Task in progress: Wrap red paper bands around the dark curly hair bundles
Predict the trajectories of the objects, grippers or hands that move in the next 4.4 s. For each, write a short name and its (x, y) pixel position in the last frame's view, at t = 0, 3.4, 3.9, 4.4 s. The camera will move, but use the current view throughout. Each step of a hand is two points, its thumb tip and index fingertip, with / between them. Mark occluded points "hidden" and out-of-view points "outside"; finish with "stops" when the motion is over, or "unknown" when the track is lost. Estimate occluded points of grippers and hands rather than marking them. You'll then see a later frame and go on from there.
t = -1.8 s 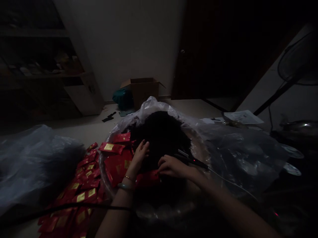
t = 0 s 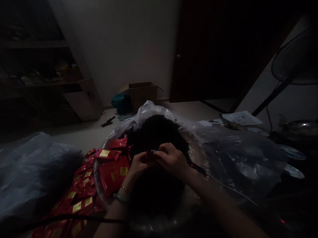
left hand: (156, 163)/(153, 157) (142, 150)/(147, 150) (146, 151)/(147, 147) (151, 158)/(150, 157)
right hand: (156, 156)/(154, 155) (155, 144)/(152, 138) (156, 158)/(155, 161) (156, 156)/(155, 150)

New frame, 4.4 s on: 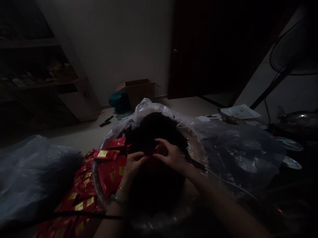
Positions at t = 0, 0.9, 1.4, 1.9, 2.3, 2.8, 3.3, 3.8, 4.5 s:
red foil pouch with gold label: (150, 162) (153, 158) (152, 167) (149, 162) (144, 158) (147, 160) (148, 161) (152, 166) (155, 163)
black corded heat-sealing iron: (195, 163) (195, 163) (195, 163) (195, 163) (185, 159) (183, 161) (179, 148) (162, 158) (165, 152)
left hand: (149, 157)/(149, 156) (161, 172)/(159, 168) (151, 154)/(152, 157) (157, 161)/(157, 157) (150, 154)/(150, 150) (155, 157)/(154, 154) (157, 159)/(156, 156) (163, 166)/(162, 162) (163, 172)/(162, 167)
right hand: (154, 155)/(152, 149) (157, 147)/(160, 150) (154, 153)/(156, 155) (158, 149)/(157, 149) (185, 165)/(179, 156) (177, 155)/(177, 154) (173, 147)/(170, 142) (159, 162)/(155, 157) (162, 156)/(159, 151)

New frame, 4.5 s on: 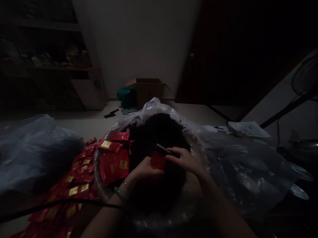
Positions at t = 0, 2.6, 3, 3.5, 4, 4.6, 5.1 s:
red foil pouch with gold label: (158, 163) (149, 170) (150, 165) (151, 159) (153, 158) (158, 166) (156, 174)
black corded heat-sealing iron: (170, 153) (172, 156) (166, 155) (165, 148) (168, 146) (174, 166) (174, 166)
left hand: (164, 173)/(164, 168) (149, 147)/(150, 154) (150, 146)/(153, 154) (149, 146)/(158, 155) (150, 145)/(158, 155) (160, 155)/(160, 154) (157, 154)/(158, 156)
right hand: (166, 157)/(163, 151) (172, 161)/(168, 147) (162, 153)/(159, 150) (164, 150)/(162, 146) (169, 149)/(167, 144) (162, 149)/(162, 152) (157, 154)/(161, 157)

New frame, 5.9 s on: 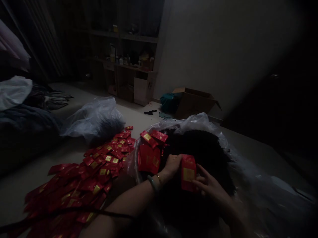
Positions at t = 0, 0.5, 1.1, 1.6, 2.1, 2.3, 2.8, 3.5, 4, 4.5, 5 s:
red foil pouch with gold label: (188, 173) (140, 132) hidden hidden hidden hidden hidden hidden hidden hidden hidden
red foil pouch with gold label: hidden hidden hidden (163, 150) (181, 163) (181, 163) (190, 170) (191, 175) (189, 172) (189, 173) (187, 179)
left hand: (185, 153)/(184, 163) (153, 132)/(154, 129) (158, 154)/(158, 152) (164, 147)/(164, 146) (180, 158)/(181, 154) (181, 158)/(182, 154) (168, 146)/(167, 144) (195, 170)/(193, 173) (195, 166)/(189, 171) (191, 165)/(190, 169) (192, 172)/(192, 178)
right hand: (192, 178)/(196, 164) (202, 167)/(204, 158) (195, 174)/(192, 166) (190, 171)/(188, 162) (193, 166)/(194, 158) (194, 165)/(195, 161) (205, 165)/(204, 163) (198, 165)/(197, 161) (195, 172)/(195, 172) (185, 175)/(187, 182) (184, 183)/(188, 190)

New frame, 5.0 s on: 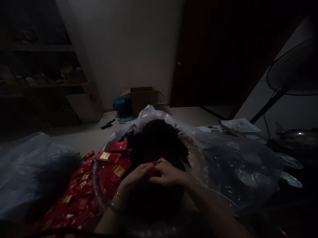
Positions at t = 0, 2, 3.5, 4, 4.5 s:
black corded heat-sealing iron: hidden (169, 164) (184, 158) stops
red foil pouch with gold label: (153, 173) (142, 166) (139, 166) (141, 167) (144, 167)
left hand: (153, 165)/(157, 168) (140, 151)/(149, 161) (137, 151)/(147, 155) (138, 154)/(147, 158) (141, 154)/(149, 157)
right hand: (151, 179)/(156, 182) (168, 174)/(164, 151) (139, 183)/(132, 168) unknown

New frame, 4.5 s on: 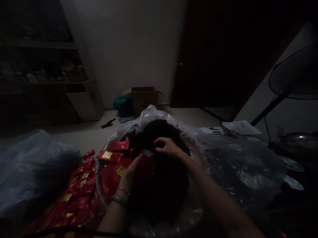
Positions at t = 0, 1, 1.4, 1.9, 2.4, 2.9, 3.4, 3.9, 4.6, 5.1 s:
red foil pouch with gold label: (146, 167) (146, 165) (146, 164) (151, 160) (150, 159) (151, 159) (152, 160) (155, 161) (157, 166) (155, 166)
left hand: (143, 154)/(151, 157) (143, 153)/(150, 151) (144, 153)/(150, 152) (146, 152)/(154, 158) (150, 156)/(153, 153) (152, 158)/(157, 158) (158, 165)/(158, 158) (155, 157)/(154, 152) (156, 163)/(156, 158) (155, 161)/(154, 153)
right hand: (155, 149)/(153, 145) (147, 153)/(139, 138) (147, 154)/(141, 140) (150, 148)/(140, 138) (149, 156)/(140, 138) (152, 152)/(141, 138) (152, 149)/(143, 136) (156, 155)/(154, 154) (160, 163)/(159, 163) (158, 164)/(154, 161)

